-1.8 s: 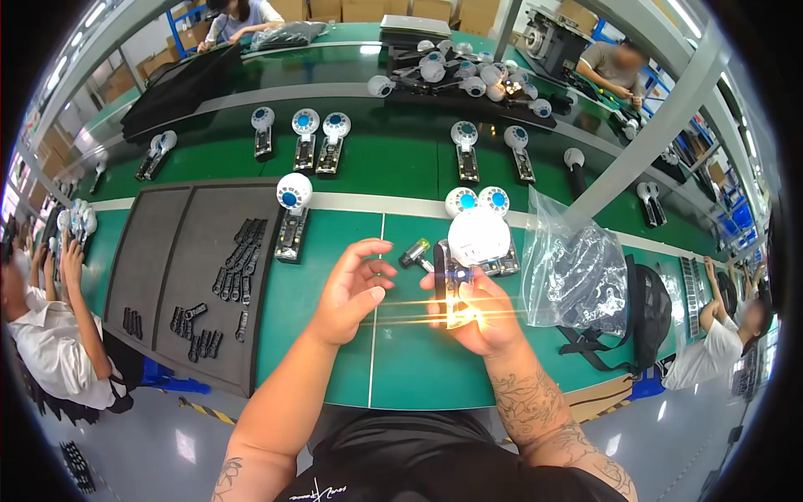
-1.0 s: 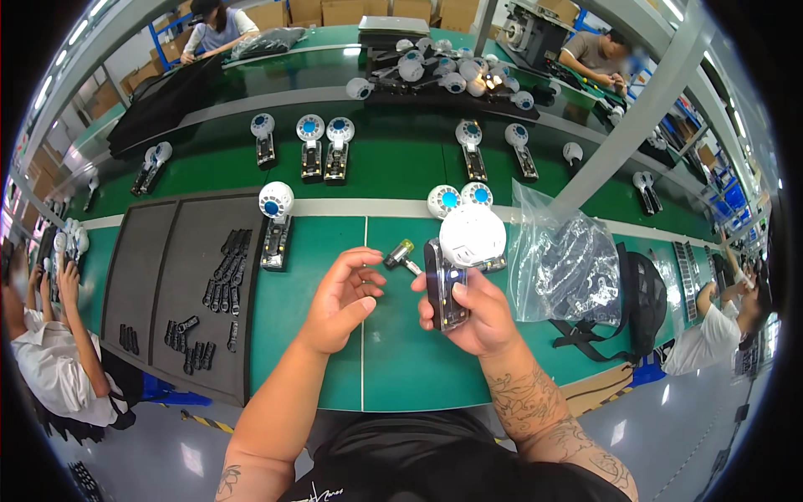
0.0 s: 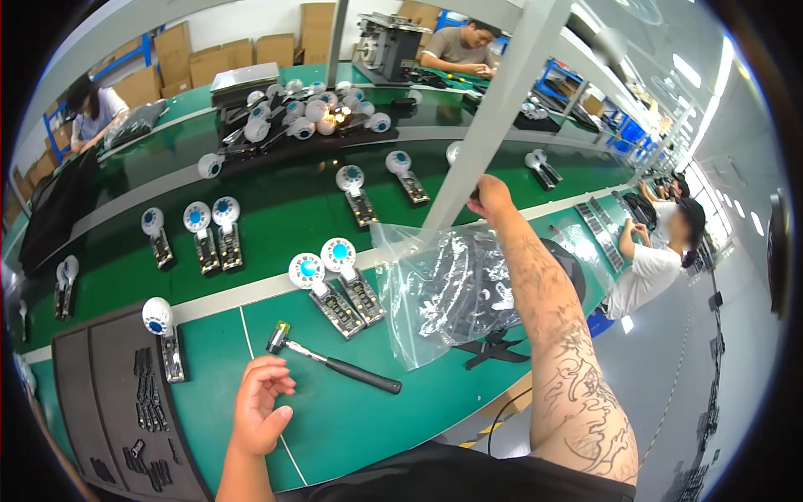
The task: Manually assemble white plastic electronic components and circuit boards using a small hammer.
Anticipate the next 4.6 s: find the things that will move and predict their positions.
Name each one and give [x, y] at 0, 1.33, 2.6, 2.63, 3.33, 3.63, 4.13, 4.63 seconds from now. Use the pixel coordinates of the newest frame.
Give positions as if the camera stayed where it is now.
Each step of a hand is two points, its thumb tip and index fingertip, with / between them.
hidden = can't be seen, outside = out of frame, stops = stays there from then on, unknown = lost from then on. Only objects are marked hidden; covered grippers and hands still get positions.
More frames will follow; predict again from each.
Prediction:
handheld fan with white round head: [474, 191] [534, 286] [315, 303] stops
handheld fan with white round head: [228, 230] [276, 220] [244, 316] stops
handheld fan with white round head: [60, 287] [60, 287] [60, 287] [60, 287] [106, 273] [107, 263] [85, 455] [150, 431]
left hand: [289, 410]/[283, 371] [295, 240]/[288, 222] [145, 400]/[139, 391] [140, 395]/[134, 387] [134, 284]/[121, 285] [118, 290]/[115, 289] [115, 443]/[103, 426] [160, 439]/[143, 412]
right hand: [476, 177]/[468, 184] [544, 339]/[541, 281] [356, 344]/[340, 316] [354, 342]/[337, 316] [346, 354]/[334, 344] [346, 357]/[333, 347] [334, 378]/[318, 372] [317, 381]/[301, 373]

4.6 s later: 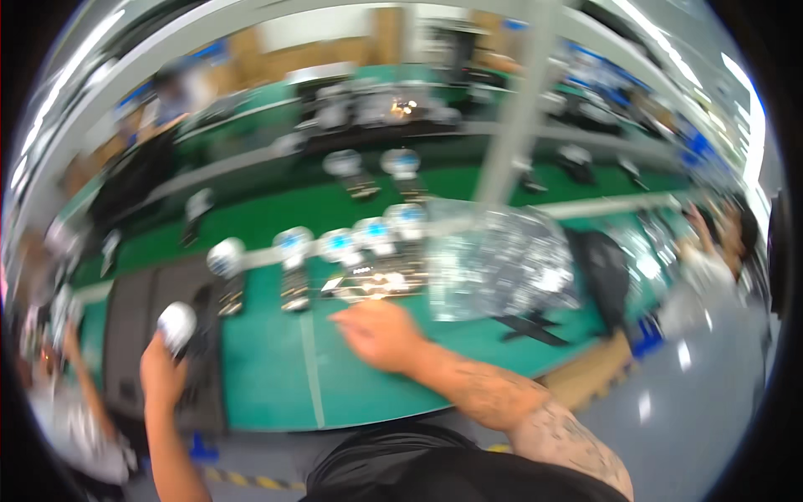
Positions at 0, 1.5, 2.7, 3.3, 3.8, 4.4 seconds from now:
handheld fan with white round head: [173, 341] [311, 280] [291, 269] [303, 270] [312, 273] [297, 285]
small hammer with yellow tip: hidden hidden [385, 347] [349, 321] [372, 309] [372, 321]
left hand: [180, 369]/[172, 342] [341, 333]/[321, 279] [314, 323]/[300, 263] [319, 322]/[307, 268] [321, 318]/[313, 272] [306, 304]/[312, 284]
right hand: [341, 332]/[328, 321] [352, 313]/[351, 283] [390, 340]/[388, 332] [359, 326]/[339, 303] [361, 330]/[351, 297] [376, 323]/[364, 306]

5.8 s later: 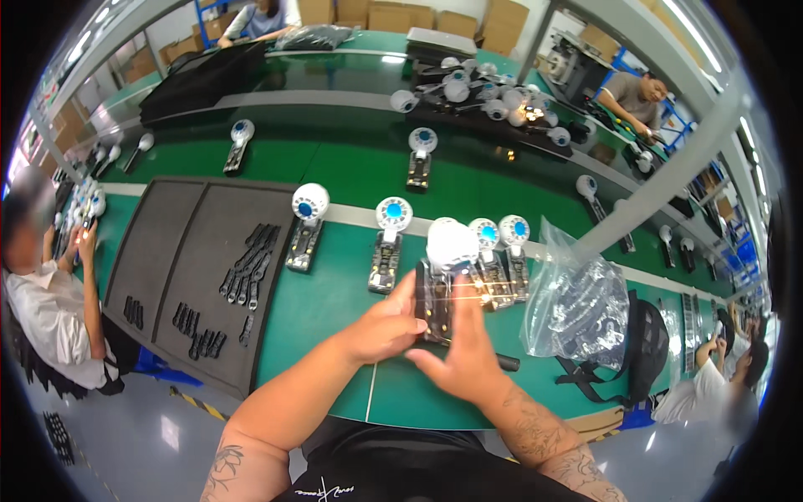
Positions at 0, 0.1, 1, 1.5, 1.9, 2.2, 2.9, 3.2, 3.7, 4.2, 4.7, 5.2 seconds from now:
handheld fan with white round head: hidden hidden [430, 242] [217, 320] [220, 323] [223, 323] [351, 360] [272, 298] [294, 311] [432, 297] [397, 264] [409, 266]
handheld fan with white round head: [443, 276] [444, 261] [530, 193] stops
small black plastic clip: hidden hidden hidden hidden hidden hidden hidden [348, 358] [348, 358] [432, 348] [446, 304] hidden
left hand: [420, 316]/[430, 265] [427, 322]/[440, 268] [429, 297]/[428, 263] [263, 354]/[249, 317] [217, 343]/[201, 329] [217, 343]/[202, 329] [310, 353]/[314, 331] [303, 324]/[289, 296] [317, 336]/[304, 318] [419, 331]/[412, 304] [382, 259]/[411, 268] [412, 307]/[405, 267]
right hand: [428, 335]/[455, 278] [431, 315]/[457, 256] [428, 230]/[443, 188] [433, 360]/[426, 321] [418, 358]/[407, 351] [416, 361]/[407, 354] [410, 361]/[403, 356] [400, 358]/[396, 350] [369, 356]/[381, 344] [425, 350]/[426, 334] [445, 306]/[444, 277] [414, 307]/[417, 282]

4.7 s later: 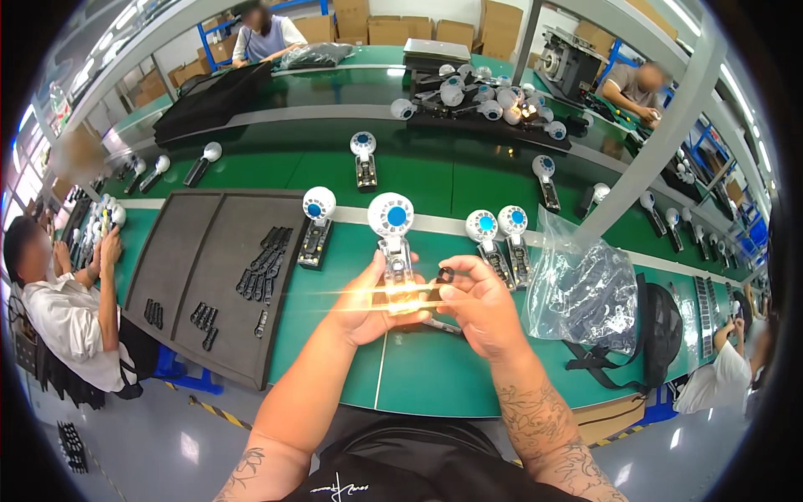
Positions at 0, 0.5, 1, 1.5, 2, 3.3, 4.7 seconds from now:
handheld fan with white round head: [395, 248] [413, 255] [396, 242] [391, 240] [390, 243] [390, 244] [404, 250]
small hammer with yellow tip: [452, 329] [452, 329] [461, 332] [510, 353] [438, 296] [449, 304] [519, 342]
left hand: [384, 250]/[415, 259] [417, 297]/[410, 261] [406, 297]/[403, 254] [402, 295]/[398, 249] [402, 297]/[398, 251] [392, 309]/[397, 241] [405, 304]/[417, 264]
right hand: [446, 291]/[445, 263] [420, 298]/[422, 274] [445, 320]/[447, 301] [471, 309]/[468, 279] [445, 304]/[432, 276] [461, 317]/[450, 286] [472, 300]/[471, 267]

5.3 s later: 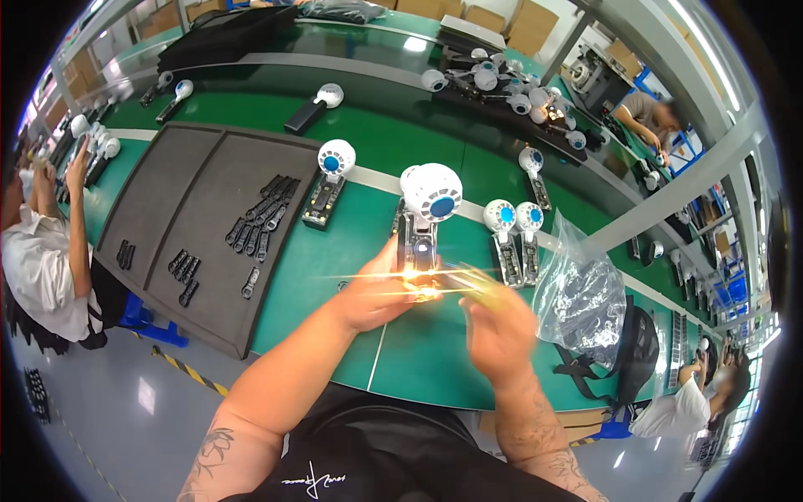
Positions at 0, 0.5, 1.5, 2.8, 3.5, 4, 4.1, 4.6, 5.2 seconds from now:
handheld fan with white round head: [425, 228] [424, 225] [411, 227] [413, 235] [414, 229] [416, 229] [412, 228] [407, 227] [415, 227]
small hammer with yellow tip: [493, 314] [520, 316] [468, 307] [466, 305] [468, 307] [470, 308] [478, 300] [505, 322] [504, 352]
left hand: [412, 296]/[430, 238] [403, 296]/[419, 231] [405, 267]/[416, 233] [411, 268]/[420, 231] [405, 282]/[420, 230] [407, 288]/[420, 234] [406, 288]/[416, 232] [409, 295]/[414, 225] [407, 301]/[415, 226]
right hand: [471, 305]/[471, 274] [465, 307]/[458, 289] [458, 308]/[457, 298] [456, 306]/[454, 290] [454, 310]/[454, 290] [458, 309]/[460, 289] [471, 305]/[474, 285] [495, 310]/[490, 285] [457, 312]/[450, 287]

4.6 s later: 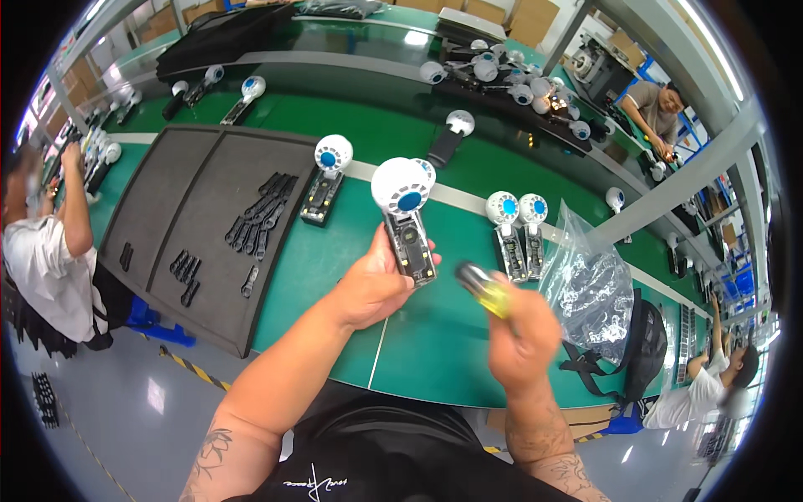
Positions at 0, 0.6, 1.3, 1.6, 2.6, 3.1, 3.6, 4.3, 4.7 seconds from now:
handheld fan with white round head: [405, 220] [414, 219] [408, 220] [415, 227] [413, 229] [408, 230] [396, 243] [412, 251] [548, 314]
small hammer with yellow tip: [508, 316] [506, 347] [473, 293] [499, 305] [495, 317] [479, 309] [477, 299] stops
left hand: [408, 289]/[412, 217] [407, 295]/[414, 218] [409, 288]/[413, 216] [412, 288]/[418, 220] [411, 282]/[414, 220] [413, 263]/[415, 231] [410, 286]/[419, 245] [415, 279]/[421, 245] [513, 368]/[526, 305]
right hand: [497, 303]/[490, 278] [459, 305]/[450, 280] [475, 305]/[472, 274] [462, 288]/[453, 257] [465, 300]/[452, 272] [464, 312]/[457, 291] [458, 298]/[457, 278] [427, 325]/[451, 272] [496, 359]/[535, 314]

